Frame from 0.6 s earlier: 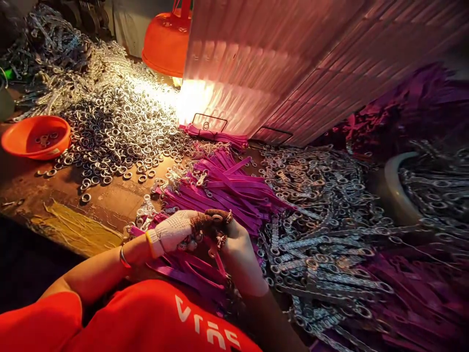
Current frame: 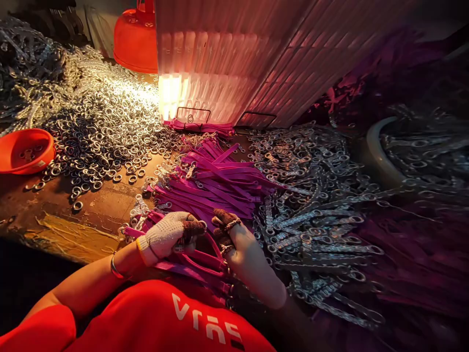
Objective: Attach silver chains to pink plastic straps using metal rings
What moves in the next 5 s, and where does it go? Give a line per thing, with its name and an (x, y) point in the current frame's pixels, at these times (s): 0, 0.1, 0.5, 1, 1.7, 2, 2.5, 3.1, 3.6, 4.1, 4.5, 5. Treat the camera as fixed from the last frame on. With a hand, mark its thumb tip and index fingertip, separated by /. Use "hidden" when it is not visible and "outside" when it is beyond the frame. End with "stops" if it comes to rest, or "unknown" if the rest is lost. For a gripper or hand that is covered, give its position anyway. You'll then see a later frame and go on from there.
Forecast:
handful of metal rings: (180, 243) hidden hidden hidden hidden hidden hidden hidden hidden (202, 256) (210, 257) (205, 256)
pink plastic strap: (210, 241) (213, 243) (206, 259) hidden hidden hidden hidden hidden hidden hidden hidden hidden
pink plastic strap: hidden hidden hidden (220, 244) (177, 219) (219, 252) (177, 221) (175, 222) (218, 260) hidden hidden hidden
silver chain: hidden hidden hidden (332, 262) (246, 274) (230, 261) (229, 253) (230, 264) (245, 268) hidden hidden hidden
silver chain: hidden hidden hidden hidden hidden hidden hidden hidden hidden (253, 261) (233, 271) (243, 266)
left hand: (207, 227)/(198, 235) (209, 226)/(201, 236) (222, 246)/(212, 248) (216, 231)/(218, 233) (219, 248)/(222, 249) (229, 238)/(216, 246) (221, 249)/(216, 255) (217, 253)/(213, 261) (225, 246)/(223, 250) (227, 247)/(232, 248) (236, 259)/(244, 245) (221, 254)/(222, 257)
right hand: (221, 237)/(210, 213) (223, 240)/(210, 217) (226, 255)/(218, 257) (275, 256)/(268, 235) (254, 274)/(237, 254) (236, 262)/(228, 261) (239, 259)/(233, 261) (242, 270)/(232, 269) (270, 272)/(262, 268) (282, 270)/(265, 250) (225, 254)/(214, 235) (246, 290)/(233, 269)

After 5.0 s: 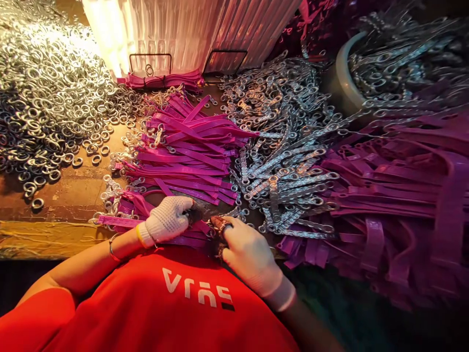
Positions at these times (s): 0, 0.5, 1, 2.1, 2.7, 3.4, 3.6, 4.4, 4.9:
handful of metal rings: (182, 222) (176, 223) (171, 223) (173, 225) hidden hidden hidden hidden hidden
pink plastic strap: hidden hidden hidden hidden hidden hidden (194, 151) (174, 175) (172, 175)
silver chain: hidden hidden hidden hidden hidden (245, 209) (236, 206) (206, 225) (232, 209)
left hand: (198, 216)/(200, 219) (186, 225)/(193, 226) (196, 212)/(206, 205) (196, 204)/(204, 198) (201, 206)/(201, 206) unknown
right hand: (226, 240)/(213, 225) (212, 231)/(211, 237) (212, 226)/(205, 216) (211, 221)/(200, 203) (213, 215)/(206, 217) (242, 211)/(231, 205) (240, 211)/(227, 202) (215, 221)/(206, 217) (212, 226)/(207, 226)

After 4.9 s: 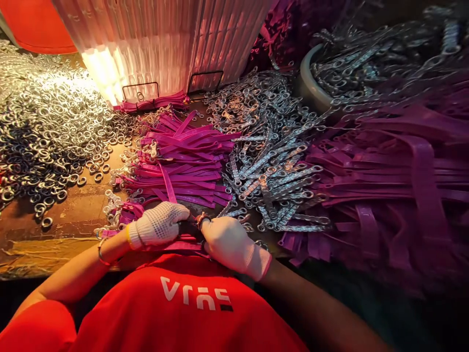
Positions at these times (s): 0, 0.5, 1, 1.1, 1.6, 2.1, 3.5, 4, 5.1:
handful of metal rings: hidden (143, 220) (173, 228) (175, 230) (174, 235) (173, 226) hidden hidden hidden
pink plastic strap: (168, 184) (190, 213) hidden hidden hidden hidden hidden hidden hidden
pink plastic strap: hidden hidden (202, 222) (203, 222) (192, 229) (195, 222) hidden hidden hidden
pink plastic strap: hidden hidden hidden hidden hidden hidden (175, 171) (143, 205) (170, 208)
silver chain: hidden hidden (259, 158) (227, 206) (209, 231) (215, 234) hidden hidden hidden
left hand: (186, 224)/(186, 229) (160, 193)/(168, 198) (192, 213)/(202, 212) (196, 216)/(201, 217) (198, 217)/(194, 224) (191, 208)/(193, 210) (214, 179)/(215, 178) (195, 214)/(190, 224) (130, 203)/(136, 196)
right hand: (210, 229)/(206, 230) (235, 181)/(235, 178) (240, 173)/(230, 166) (219, 191)/(210, 185) (200, 214)/(192, 203) (216, 226)/(206, 224) (229, 216)/(217, 203) (210, 226)/(204, 226) (224, 236)/(220, 235)

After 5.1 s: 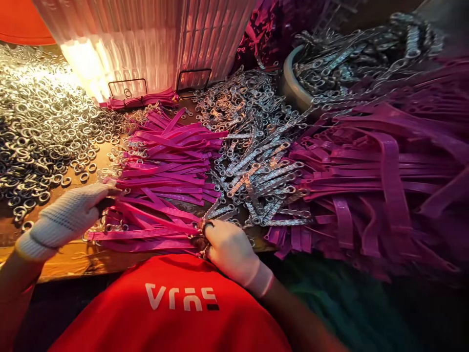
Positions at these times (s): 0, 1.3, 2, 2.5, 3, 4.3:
pink plastic strap: hidden hidden hidden hidden (169, 135) (157, 177)
left hand: (115, 205)/(122, 198) (190, 242)/(193, 216) (177, 217)/(179, 218) (196, 195)/(192, 206) (200, 144)/(200, 145) (179, 223)/(176, 231)
right hand: (211, 235)/(208, 234) (183, 227)/(180, 211) (199, 226)/(187, 217) (205, 214)/(203, 218) (215, 208)/(202, 197) (190, 227)/(187, 222)

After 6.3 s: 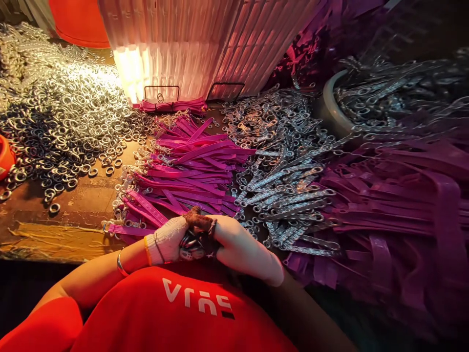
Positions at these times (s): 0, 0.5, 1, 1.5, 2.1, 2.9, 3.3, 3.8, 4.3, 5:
handful of metal rings: (189, 246) (186, 241) hidden hidden hidden hidden hidden hidden hidden (198, 228)
left hand: (205, 214)/(207, 230) (215, 226)/(204, 234) (210, 221)/(199, 229) (215, 205)/(215, 206) (209, 203)/(213, 198) (219, 217)/(206, 225) (216, 224)/(212, 227) (208, 224)/(211, 229) (208, 222)/(205, 229) (217, 205)/(223, 219)
right hand: (210, 240)/(188, 232) (224, 231)/(204, 213) (215, 241)/(211, 243) (217, 240)/(210, 236) (241, 228)/(229, 213) (232, 235)/(222, 233) (233, 237)/(224, 235) (233, 239)/(227, 236) (227, 236)/(220, 236) (268, 215)/(261, 217)

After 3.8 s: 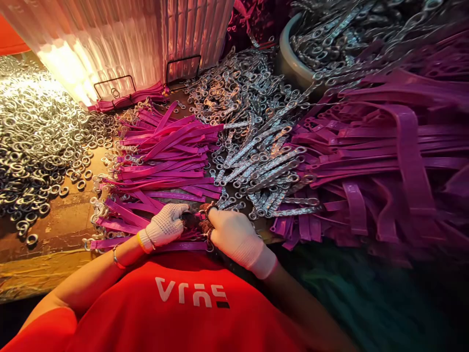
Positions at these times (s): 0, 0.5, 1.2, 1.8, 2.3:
handful of metal rings: hidden hidden (177, 226) (181, 234) (182, 239)
pink plastic strap: hidden hidden (204, 222) (193, 223) hidden
silver chain: hidden hidden (241, 174) (208, 227) (209, 238)
left hand: (190, 218)/(194, 221) (189, 216)/(188, 223) (189, 198)/(201, 209) (196, 210)/(204, 214) (196, 215)/(203, 227)
right hand: (217, 225)/(211, 223) (211, 223)/(205, 225) (247, 191)/(242, 195) (201, 222)/(184, 209) (200, 226)/(186, 217)

